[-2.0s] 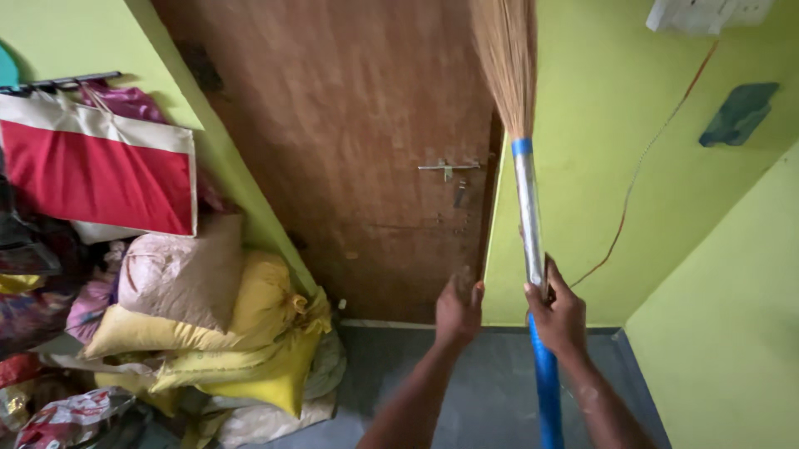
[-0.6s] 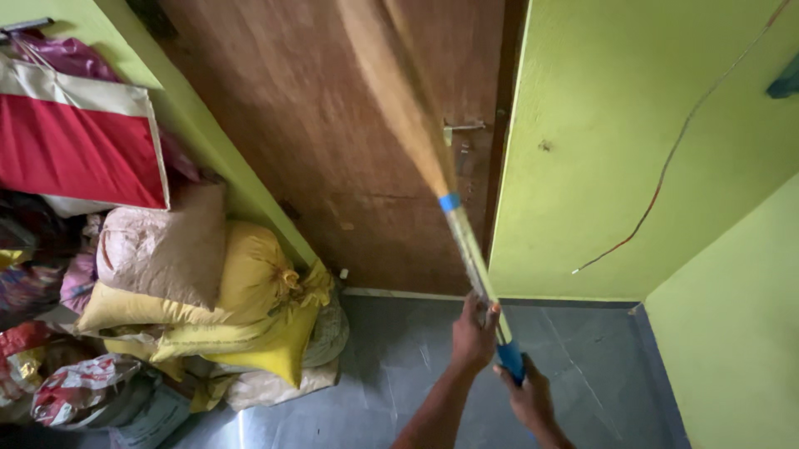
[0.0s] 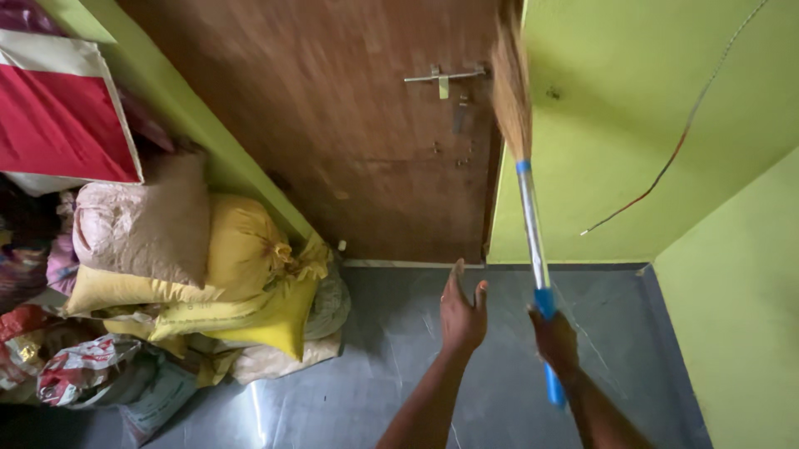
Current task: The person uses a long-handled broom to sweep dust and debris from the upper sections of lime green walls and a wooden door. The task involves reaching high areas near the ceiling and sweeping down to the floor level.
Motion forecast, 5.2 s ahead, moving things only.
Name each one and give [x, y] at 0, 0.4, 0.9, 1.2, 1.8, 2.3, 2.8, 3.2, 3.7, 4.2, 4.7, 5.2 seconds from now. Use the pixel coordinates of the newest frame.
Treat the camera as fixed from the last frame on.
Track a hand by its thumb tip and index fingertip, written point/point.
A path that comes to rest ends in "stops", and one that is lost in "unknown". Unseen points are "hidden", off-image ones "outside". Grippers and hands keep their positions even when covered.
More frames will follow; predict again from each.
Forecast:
grass broom with blue and silver handle: [524, 175] [526, 215] [487, 299] [392, 213] [460, 262] [489, 95] outside outside outside hidden outside hidden
left hand: [484, 285]/[457, 260] [495, 289]/[467, 263] [490, 293]/[464, 269] [462, 268]/[437, 249] [467, 286]/[435, 274] [632, 218]/[592, 206] outside/[752, 85] [792, 92]/[684, 65] outside/[710, 66] outside outside outside
right hand: [529, 306]/[544, 321] [524, 338]/[534, 364] [493, 359]/[499, 379] [475, 321]/[482, 336] [530, 355]/[547, 366] [641, 302]/[663, 262] outside outside outside outside outside outside

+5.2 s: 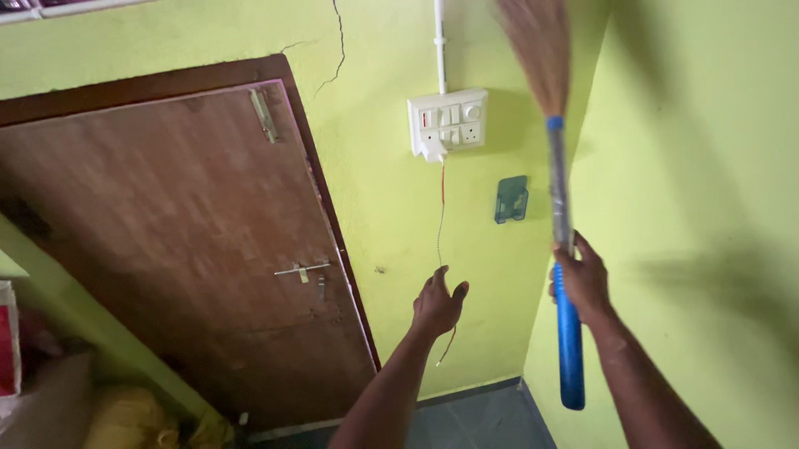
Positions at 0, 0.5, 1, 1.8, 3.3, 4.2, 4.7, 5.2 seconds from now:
grass broom with blue and silver handle: [556, 132] [546, 122] [521, 339] [484, 232] [334, 386] [382, 433] [347, 317] [430, 413]
left hand: [465, 285]/[442, 268] [479, 291]/[456, 276] [458, 326]/[438, 312] [416, 341]/[398, 326] [294, 373]/[285, 353] [332, 395]/[319, 384] [355, 382]/[338, 367] [387, 394]/[370, 377]
right hand: [553, 249]/[563, 235] [544, 241]/[553, 226] [523, 371]/[518, 379] [471, 317]/[472, 324] [343, 422]/[345, 443] outside [386, 413]/[391, 402] outside

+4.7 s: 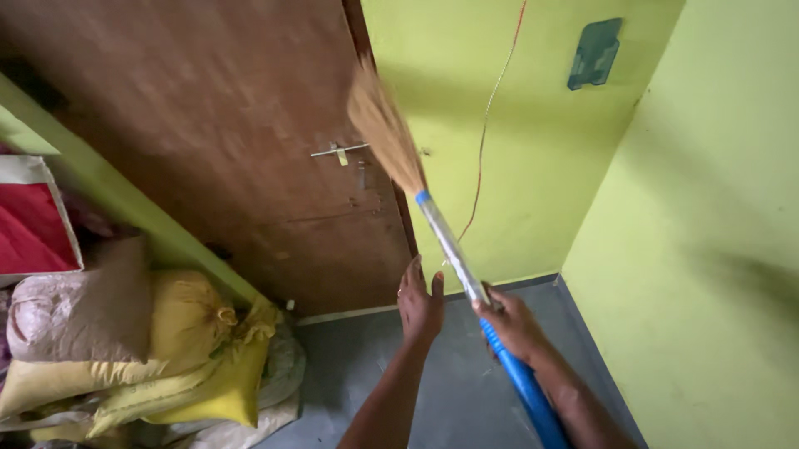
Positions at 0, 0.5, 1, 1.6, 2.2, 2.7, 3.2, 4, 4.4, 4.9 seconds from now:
grass broom with blue and silver handle: [426, 203] [506, 308] [631, 196] [639, 264] [612, 189] [556, 232] [462, 260] [465, 285] [558, 219] [419, 296]
left hand: [439, 274]/[417, 258] [472, 288]/[449, 270] [501, 278]/[477, 260] [507, 287]/[484, 271] [488, 299]/[465, 284] [468, 308]/[450, 295] [435, 325]/[420, 313] [402, 326]/[387, 315] [403, 328]/[388, 319] [419, 324]/[404, 313]
right hand: [478, 306]/[477, 296] [522, 367]/[531, 374] [647, 278]/[662, 272] [646, 305]/[654, 324] [594, 283]/[600, 274] [545, 313]/[550, 311] [469, 324]/[472, 327] [484, 336]/[490, 344] [542, 288]/[549, 288] [459, 344]/[465, 344]

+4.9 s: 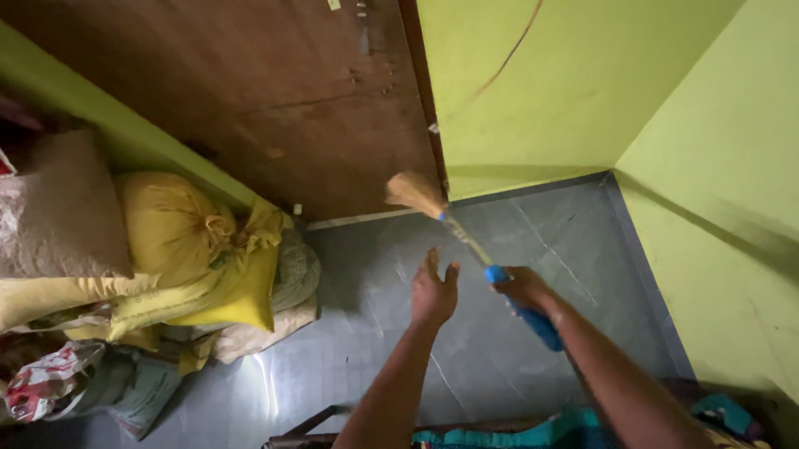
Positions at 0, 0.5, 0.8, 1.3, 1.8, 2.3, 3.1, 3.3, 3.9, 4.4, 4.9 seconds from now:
grass broom with blue and silver handle: [448, 222] [698, 117] [549, 177] [520, 206] [570, 176] [484, 232] [445, 231] [425, 246] [509, 282] [597, 224] outside
left hand: [456, 265]/[434, 249] [473, 262]/[452, 247] [478, 263]/[459, 248] [474, 268]/[455, 255] [476, 267]/[459, 255] [473, 268]/[457, 254] [476, 276]/[461, 264] [479, 286]/[463, 273] [572, 306]/[531, 288] [714, 262]/[652, 256] outside
right hand: [500, 282]/[506, 281] [661, 224]/[671, 226] [561, 246]/[566, 252] [554, 267]/[563, 268] [570, 246]/[576, 248] [521, 284]/[532, 281] [515, 276]/[520, 276] [543, 292]/[538, 283] [724, 360]/[710, 343] outside outside

